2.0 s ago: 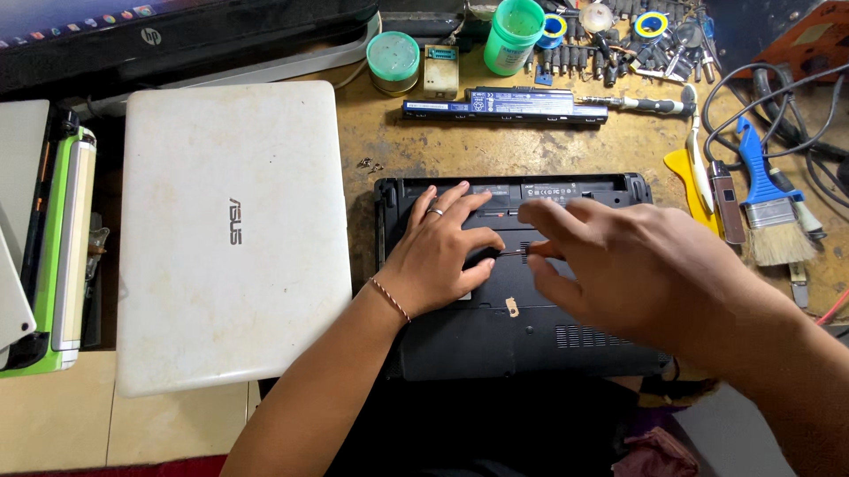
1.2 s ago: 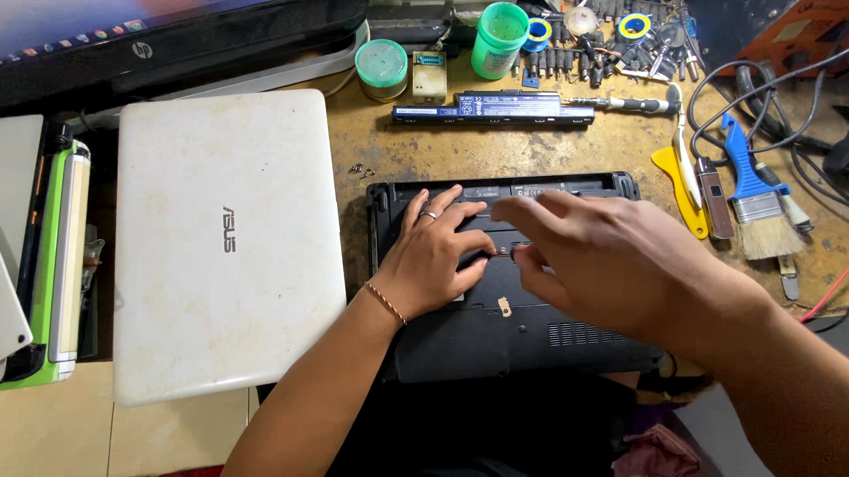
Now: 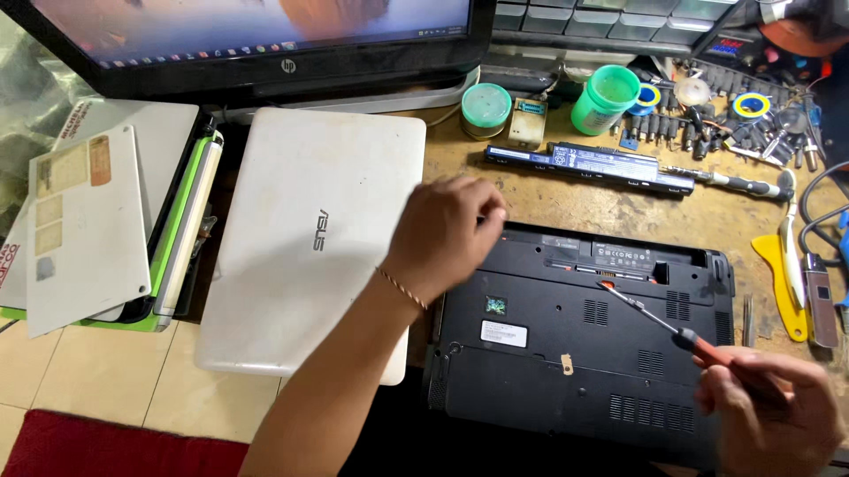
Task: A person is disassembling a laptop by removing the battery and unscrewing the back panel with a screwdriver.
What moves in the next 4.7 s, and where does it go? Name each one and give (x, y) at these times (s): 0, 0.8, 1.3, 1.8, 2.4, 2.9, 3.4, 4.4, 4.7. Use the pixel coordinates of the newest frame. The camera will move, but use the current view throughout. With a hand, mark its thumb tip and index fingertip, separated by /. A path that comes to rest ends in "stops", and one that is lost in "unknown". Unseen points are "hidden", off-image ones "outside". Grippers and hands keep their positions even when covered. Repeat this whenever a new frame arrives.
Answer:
orange-handled screwdriver: (698, 346) (556, 362) (476, 359) hidden hidden hidden hidden (447, 320) (452, 322)
left hand: (499, 208)/(498, 218) (445, 299)/(458, 281) (419, 371)/(421, 358) (434, 380)/(452, 320) (416, 365)/(429, 336) (534, 455)/(540, 466) (548, 404)/(574, 428) (469, 326)/(441, 313) (456, 323)/(448, 320)
right hand: (720, 360)/(744, 362) (563, 371)/(585, 370) (482, 362)/(490, 361) (447, 385)/(460, 379) (457, 381)/(436, 381) (467, 385)/(440, 378) (475, 349)/(475, 349) (437, 334)/(479, 305) (430, 345)/(468, 305)

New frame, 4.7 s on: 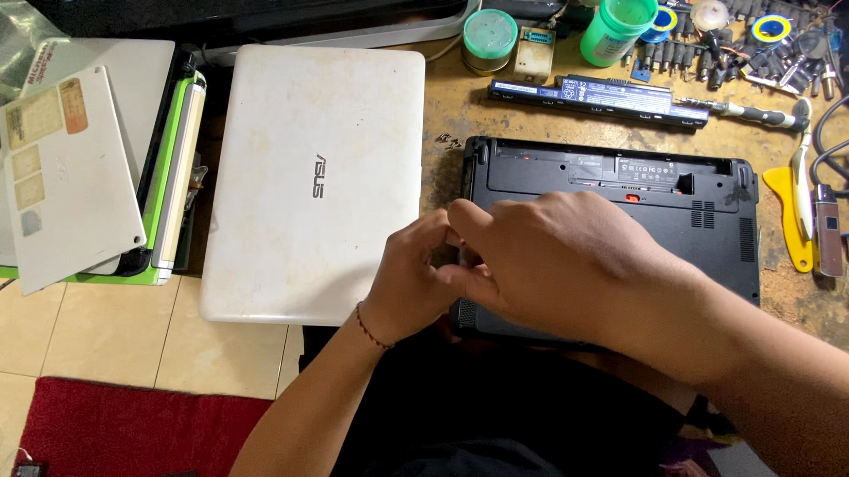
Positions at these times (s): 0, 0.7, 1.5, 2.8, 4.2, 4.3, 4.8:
orange-handled screwdriver: (467, 256) (470, 261) (499, 256) (470, 265) (539, 258) stops
left hand: (469, 259)/(462, 256) (460, 291)/(464, 258) (466, 295)/(467, 272) (484, 271)/(496, 255) (431, 170)/(432, 170) (432, 163)/(435, 165) (424, 151)/(431, 171)
right hand: (446, 279)/(483, 238) (469, 262)/(499, 239) (499, 260)/(529, 253) (486, 278)/(468, 235) (546, 268)/(561, 243) (545, 263)/(560, 242) (543, 261)/(556, 241)

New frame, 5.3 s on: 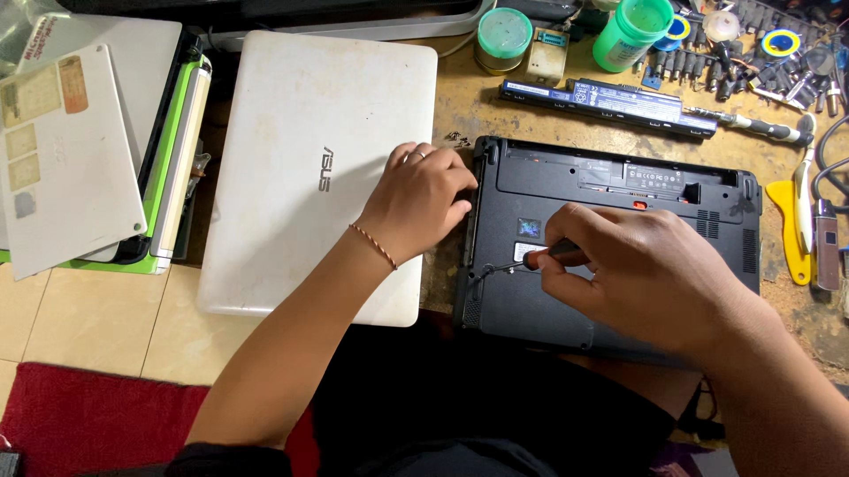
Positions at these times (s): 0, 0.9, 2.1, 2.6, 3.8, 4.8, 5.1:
orange-handled screwdriver: (540, 258) (499, 272) (514, 262) (509, 269) (514, 268) (623, 258) (686, 260)
left hand: (467, 206)/(472, 190) (494, 281)/(526, 255) (520, 268)/(515, 258) (524, 272)/(504, 247) (484, 278)/(486, 268) (480, 247)/(477, 245) (445, 148)/(436, 162)
right hand: (545, 264)/(562, 246) (516, 278)/(510, 253) (501, 272)/(513, 233) (513, 289)/(512, 257) (517, 273)/(538, 257) (646, 286)/(670, 243) (700, 289)/(738, 274)

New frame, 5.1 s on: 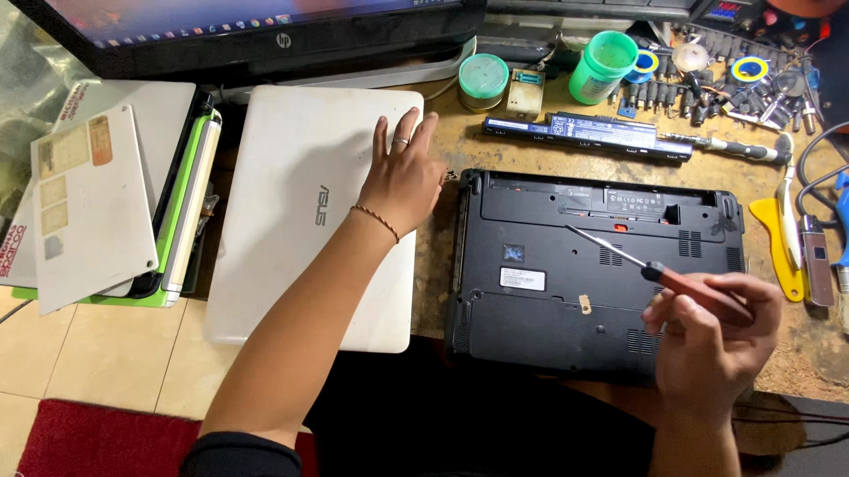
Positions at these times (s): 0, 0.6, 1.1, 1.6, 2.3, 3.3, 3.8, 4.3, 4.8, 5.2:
orange-handled screwdriver: (665, 277) (676, 294) (660, 297) (680, 331) (675, 325) (612, 307) (617, 303) (630, 304) (636, 310) (633, 311)
left hand: (436, 179)/(428, 192) (432, 196)/(426, 206) (508, 242)/(514, 233) (573, 392)/(586, 295) (576, 389)/(587, 299) (600, 366)/(587, 278) (566, 326)/(578, 276) (579, 383)/(580, 280) (570, 385)/(581, 305) (576, 383)/(582, 305)
right hand: (680, 304)/(715, 288) (691, 316)/(723, 304) (681, 313)/(708, 306) (684, 332)/(716, 329) (671, 324)/(708, 323) (601, 389)/(649, 342) (603, 307)/(636, 288) (633, 325)/(628, 289) (637, 331)/(629, 280) (639, 333)/(639, 294)

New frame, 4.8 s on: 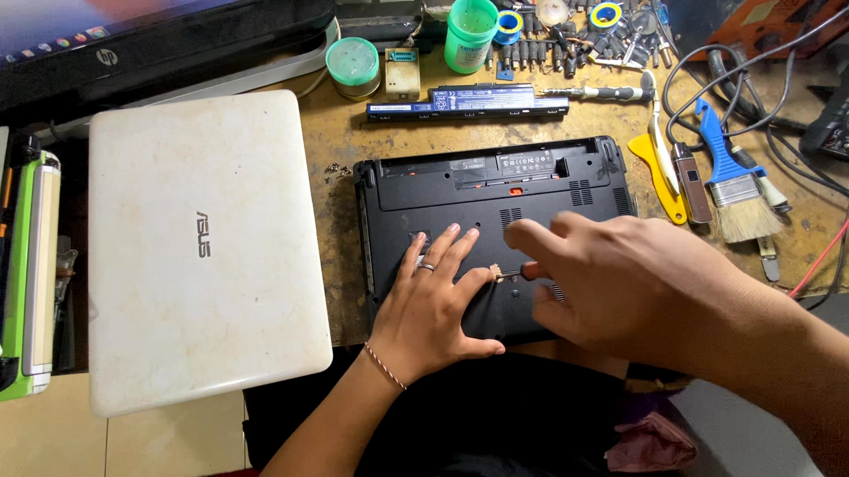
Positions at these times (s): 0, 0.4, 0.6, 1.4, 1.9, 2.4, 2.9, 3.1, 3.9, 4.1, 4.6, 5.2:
orange-handled screwdriver: (532, 270) (529, 273) (531, 269) (536, 269) (565, 260) (646, 263) (630, 264) (636, 258) (628, 258) (625, 261) (623, 257) (642, 256)
left hand: (499, 355)/(492, 275) (503, 351)/(492, 274) (510, 343)/(490, 278) (493, 284)/(491, 272) (499, 280)/(491, 281) (493, 259)/(488, 277) (497, 263)/(492, 279) (497, 263)/(488, 280) (322, 156)/(322, 163) (317, 166)/(323, 175) (434, 216)/(430, 197) (571, 294)/(565, 258)
right hand: (536, 290)/(521, 243) (538, 293)/(531, 255) (534, 277)/(533, 248) (555, 289)/(540, 258) (586, 273)/(606, 255) (673, 268)/(685, 256) (650, 278)/(639, 268) (629, 264)/(680, 261) (624, 263)/(625, 214) (644, 271)/(617, 216) (644, 277)/(622, 232) (631, 265)/(648, 233)

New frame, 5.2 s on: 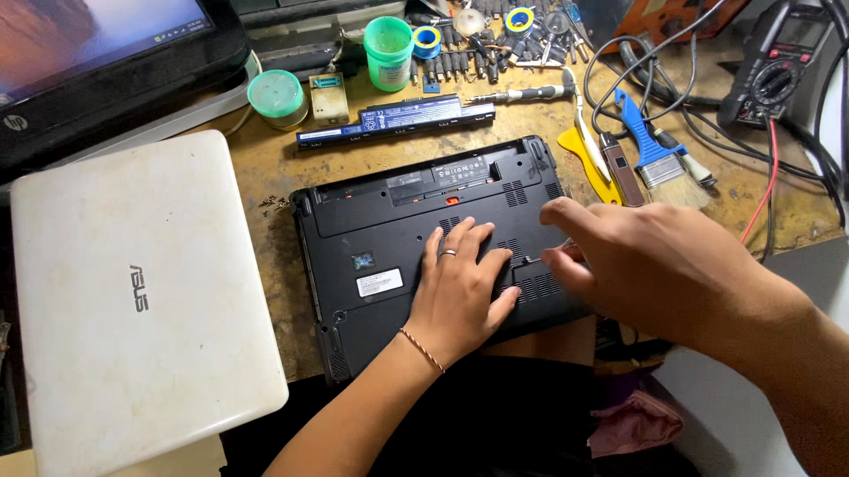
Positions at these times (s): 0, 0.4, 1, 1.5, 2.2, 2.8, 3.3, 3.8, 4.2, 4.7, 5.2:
orange-handled screwdriver: (564, 250) (553, 259) (565, 252) (559, 258) (646, 237) (631, 235) (627, 243) (623, 232) (626, 230) (628, 226) (632, 216)
left hand: (516, 293)/(506, 258) (517, 292)/(507, 267) (517, 292)/(510, 264) (515, 286)/(512, 263) (411, 240)/(405, 244) (270, 217)/(269, 224) (277, 214)/(276, 202) (509, 356)/(530, 274) (495, 308)/(537, 277) (551, 314)/(538, 273) (579, 266)/(574, 231)
right hand: (556, 261)/(566, 228) (571, 285)/(536, 231) (559, 261)/(569, 225) (564, 261)/(578, 248) (650, 241)/(670, 225) (635, 232)/(654, 227) (623, 244)/(650, 249) (606, 231)/(640, 214) (618, 233)/(622, 203) (625, 240)/(613, 201) (630, 216)/(618, 185)

